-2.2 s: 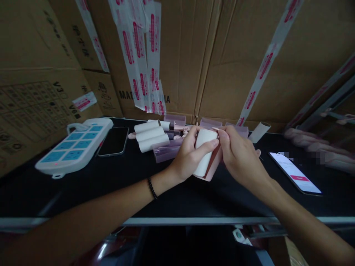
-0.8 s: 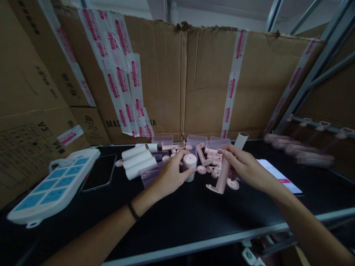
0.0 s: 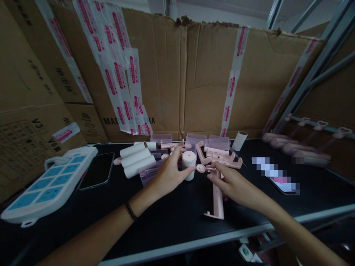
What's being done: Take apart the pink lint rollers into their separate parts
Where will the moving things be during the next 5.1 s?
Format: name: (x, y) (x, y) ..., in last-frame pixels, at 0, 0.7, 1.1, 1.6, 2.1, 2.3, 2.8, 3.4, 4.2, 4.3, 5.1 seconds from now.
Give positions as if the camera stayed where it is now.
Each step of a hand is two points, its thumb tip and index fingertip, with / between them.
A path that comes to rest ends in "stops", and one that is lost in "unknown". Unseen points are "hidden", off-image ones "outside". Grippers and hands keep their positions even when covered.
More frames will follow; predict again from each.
white lint paper roll: (189, 166) (192, 167) (192, 172) (195, 174) (191, 169) (186, 158) (186, 146) (191, 166) (193, 173) stops
round pink end cap: (189, 156) hidden hidden hidden hidden (223, 155) (238, 177) hidden hidden hidden hidden
left hand: (193, 168)/(190, 154) (198, 174)/(201, 157) (199, 180)/(196, 168) (198, 184)/(196, 173) (199, 175)/(197, 163) (198, 162)/(194, 154) (184, 148)/(177, 142) (195, 175)/(199, 159) (194, 181)/(192, 171) (194, 181)/(192, 172) (192, 184)/(193, 171)
right hand: (209, 176)/(208, 174) (209, 169)/(198, 152) (206, 177)/(192, 160) (208, 181)/(193, 165) (205, 165)/(197, 154) (222, 152)/(222, 152) (238, 168)/(236, 170) (210, 168)/(196, 152) (203, 177)/(191, 160) (203, 178)/(190, 160) (204, 180)/(189, 163)

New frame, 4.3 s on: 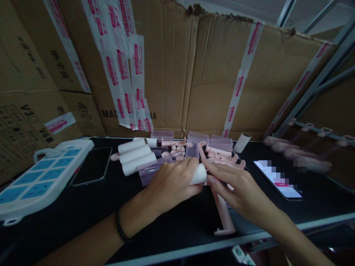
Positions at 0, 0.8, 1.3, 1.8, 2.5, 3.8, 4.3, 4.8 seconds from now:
white lint paper roll: (196, 174) (197, 177) (195, 169) (187, 166) (186, 165) (187, 161) stops
pink roller bracket: (222, 209) (222, 209) (222, 209) (222, 209) (222, 209) (213, 189) (209, 183) (213, 187)
round pink end cap: hidden hidden (212, 165) (255, 181) hidden (255, 182) stops
clear purple roller handle: (243, 203) (243, 203) (243, 203) (243, 203) (244, 204) hidden (210, 189) hidden
clear-handled screwdriver: hidden hidden hidden hidden hidden (240, 155) (252, 152) (323, 174)
left hand: (198, 183)/(196, 173) (195, 185)/(196, 172) (202, 176)/(200, 163) (195, 167)/(192, 155) (191, 160)/(191, 139) (216, 190)/(213, 177) (216, 187)/(212, 174) (215, 196)/(221, 172)
right hand: (210, 181)/(196, 161) (210, 182)/(194, 164) (213, 164)/(206, 154) (256, 174)/(255, 177) (239, 204)/(229, 191) (236, 151)/(238, 147) (246, 142)/(249, 145) (344, 169)/(311, 174)

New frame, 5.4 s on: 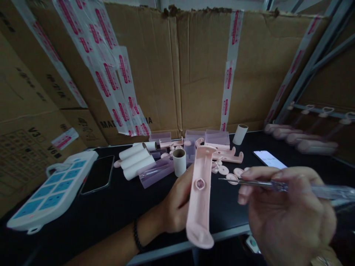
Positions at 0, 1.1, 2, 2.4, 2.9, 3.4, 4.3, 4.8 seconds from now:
pink roller bracket: (200, 192) (207, 190) (209, 189) (210, 191) (213, 196) (211, 201) (220, 151) (201, 185)
clear purple roller handle: hidden hidden hidden hidden hidden hidden (189, 174) (185, 164)
clear-handled screwdriver: (286, 187) (262, 169) (269, 173) (247, 159) (243, 159) (230, 168) (244, 159) (214, 184)
left hand: (208, 195)/(213, 172) (198, 199)/(212, 191) (205, 200)/(210, 192) (213, 205)/(210, 195) (218, 216)/(205, 207) (220, 223)/(209, 206) (202, 185)/(202, 172) (191, 173)/(192, 159)
right hand: (288, 175)/(277, 185) (266, 165)/(255, 168) (264, 171)/(254, 173) (248, 154)/(240, 161) (246, 153)/(237, 161) (242, 157)/(232, 164) (224, 175)/(225, 170) (218, 190)/(214, 187)

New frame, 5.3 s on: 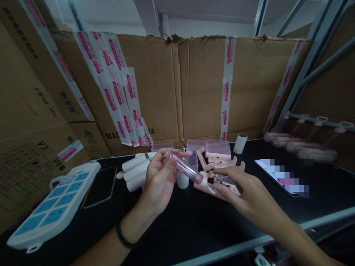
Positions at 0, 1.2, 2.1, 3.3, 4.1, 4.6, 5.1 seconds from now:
clear purple roller handle: (182, 166) hidden (203, 199) hidden (174, 190) (174, 190) hidden
pink heart-shaped hanging cap: (202, 179) (214, 194) hidden (229, 192) stops
clear-handled screwdriver: (226, 181) (233, 206) (256, 195) hidden (239, 173) stops
pink lint roller frame with handle: (319, 150) (319, 150) (319, 150) (319, 150) (319, 150) (319, 150) (267, 172)
translucent purple roller cover: (317, 155) (317, 155) (317, 155) (317, 155) (317, 155) (317, 155) (269, 182)
left hand: (178, 157)/(177, 154) (217, 201)/(205, 196) (205, 205)/(205, 201) (206, 201)/(203, 200) (206, 208)/(205, 207) (205, 208)/(204, 205) (208, 197)/(207, 201)
right hand: (216, 186)/(211, 174) (218, 200)/(225, 212) (258, 194)/(250, 196) (240, 171)/(235, 173) unknown

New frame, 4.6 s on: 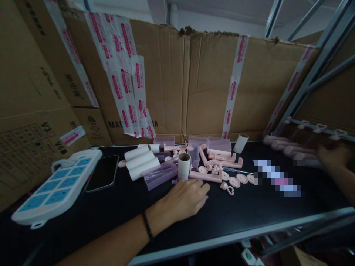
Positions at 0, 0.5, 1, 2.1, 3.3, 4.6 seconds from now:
pink lint roller frame with handle: (310, 156) (264, 170) (220, 185) (226, 180) (234, 166) (223, 187)
translucent purple roller cover: (308, 161) (271, 180) (223, 204) (218, 198) hidden (176, 159)
white lint paper roll: hidden hidden (217, 195) (213, 186) (221, 168) (210, 187)
left hand: (205, 199)/(204, 196) (209, 189)/(208, 193) (223, 195)/(220, 178) (214, 185)/(204, 161) (189, 164)/(199, 147) (221, 194)/(214, 178)

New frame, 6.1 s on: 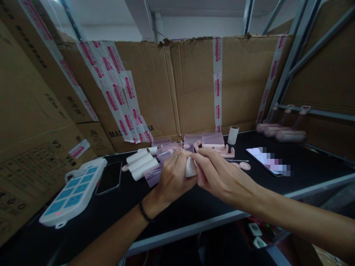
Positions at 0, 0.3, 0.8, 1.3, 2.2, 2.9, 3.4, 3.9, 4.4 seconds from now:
pink lint roller frame with handle: (197, 166) (197, 167) (201, 169) (207, 173) (211, 179) (198, 157) (195, 156) (203, 175) (204, 181)
white lint paper roll: (190, 167) (189, 168) (189, 170) (195, 173) (198, 182) (187, 161) (184, 160) (171, 154) (173, 152)
round pink end cap: hidden hidden hidden hidden (204, 182) (188, 155) (185, 155) (182, 188) (182, 188)
left hand: (201, 168)/(195, 163) (202, 170)/(195, 163) (207, 180)/(195, 165) (210, 182)/(199, 166) (213, 186)/(202, 177) (206, 168)/(190, 155) (202, 163)/(187, 154) (160, 136)/(170, 139) (163, 138)/(167, 141)
right hand: (200, 170)/(192, 159) (200, 169)/(193, 160) (207, 177)/(196, 167) (213, 178)/(203, 173) (217, 187)/(215, 182) (197, 160)/(198, 161) (195, 154)/(197, 159) (199, 153)/(201, 162) (196, 163)/(197, 167)

